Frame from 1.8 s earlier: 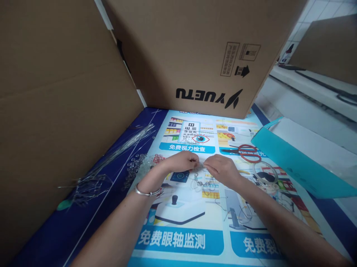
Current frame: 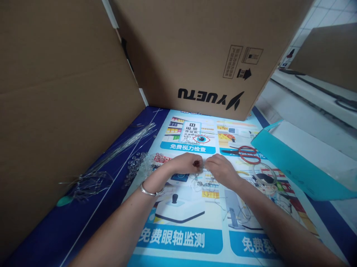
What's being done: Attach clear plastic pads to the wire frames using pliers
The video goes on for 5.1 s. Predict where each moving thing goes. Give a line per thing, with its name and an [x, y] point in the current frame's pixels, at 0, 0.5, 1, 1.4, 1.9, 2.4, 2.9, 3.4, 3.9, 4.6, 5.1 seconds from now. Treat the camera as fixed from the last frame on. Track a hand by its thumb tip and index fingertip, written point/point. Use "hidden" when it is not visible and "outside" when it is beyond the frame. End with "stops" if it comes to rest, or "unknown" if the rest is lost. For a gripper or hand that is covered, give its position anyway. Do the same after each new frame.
left hand: [199, 171]/[200, 169] [198, 171]/[200, 169] [199, 169]/[200, 169] [199, 170]/[199, 168] [201, 164]/[202, 166] [199, 165]/[201, 167] [202, 165]/[204, 168] [201, 165]/[202, 168] [199, 166]/[201, 167] [201, 168]/[202, 173] [201, 169]/[200, 172]
right hand: [211, 167]/[205, 168] [214, 166]/[208, 168] [209, 166]/[204, 167] [207, 164]/[204, 164] [207, 165]/[203, 165] [212, 166]/[208, 166] [212, 165]/[206, 163] [212, 166]/[206, 164] [213, 166]/[208, 165] [235, 184]/[230, 171] [235, 179]/[234, 176]

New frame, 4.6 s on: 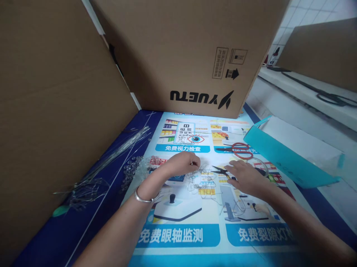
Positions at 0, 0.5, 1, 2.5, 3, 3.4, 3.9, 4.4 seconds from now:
needle-nose pliers: [224, 172] [226, 171] [209, 175] stops
right hand: [229, 179]/[225, 168] [229, 175]/[229, 172] [210, 183]/[214, 179] [211, 179]/[214, 179] [212, 178]/[214, 179] [212, 181]/[214, 180] [212, 179]/[214, 179] [212, 180]/[214, 177]

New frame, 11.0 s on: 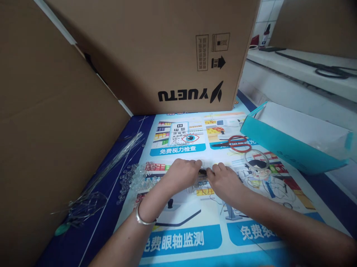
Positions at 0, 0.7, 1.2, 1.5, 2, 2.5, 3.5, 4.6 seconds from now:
left hand: [194, 170]/[195, 169] [191, 163]/[189, 165] stops

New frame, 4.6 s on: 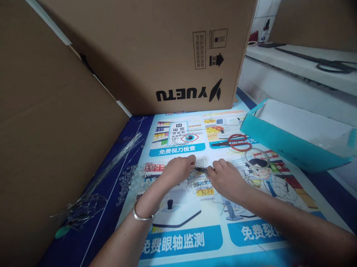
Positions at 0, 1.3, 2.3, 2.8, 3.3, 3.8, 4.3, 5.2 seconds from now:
needle-nose pliers: [206, 171] [206, 171] [207, 170] [208, 170] [208, 171] [209, 171] [209, 171] [213, 165]
left hand: [192, 165]/[192, 166] [192, 163]/[193, 164] [193, 162]/[192, 163] [192, 162]/[192, 163] [194, 163]/[193, 163] [193, 162]/[193, 163] [191, 164]/[192, 166] [192, 156]/[191, 158]
right hand: [213, 174]/[212, 171] [217, 176]/[211, 171] [214, 174]/[212, 170] [214, 174]/[213, 171] [213, 174]/[213, 173] [211, 175]/[214, 173] [211, 175]/[214, 173] [216, 171]/[217, 163]

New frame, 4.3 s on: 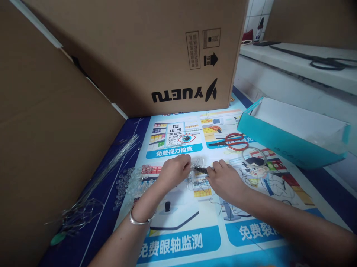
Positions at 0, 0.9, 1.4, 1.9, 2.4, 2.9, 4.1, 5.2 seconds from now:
left hand: [188, 165]/[189, 167] [189, 157]/[188, 159] [189, 157]/[187, 160] [190, 157]/[188, 161] [192, 159]/[190, 161] [190, 162]/[189, 163] [192, 160]/[190, 161] [192, 159]/[188, 161]
right hand: [208, 176]/[212, 173] [212, 171]/[213, 164] [211, 172]/[212, 164] [216, 170]/[212, 163] [214, 172]/[211, 165] [212, 173]/[211, 166] [210, 173]/[211, 167] [213, 171]/[216, 165]

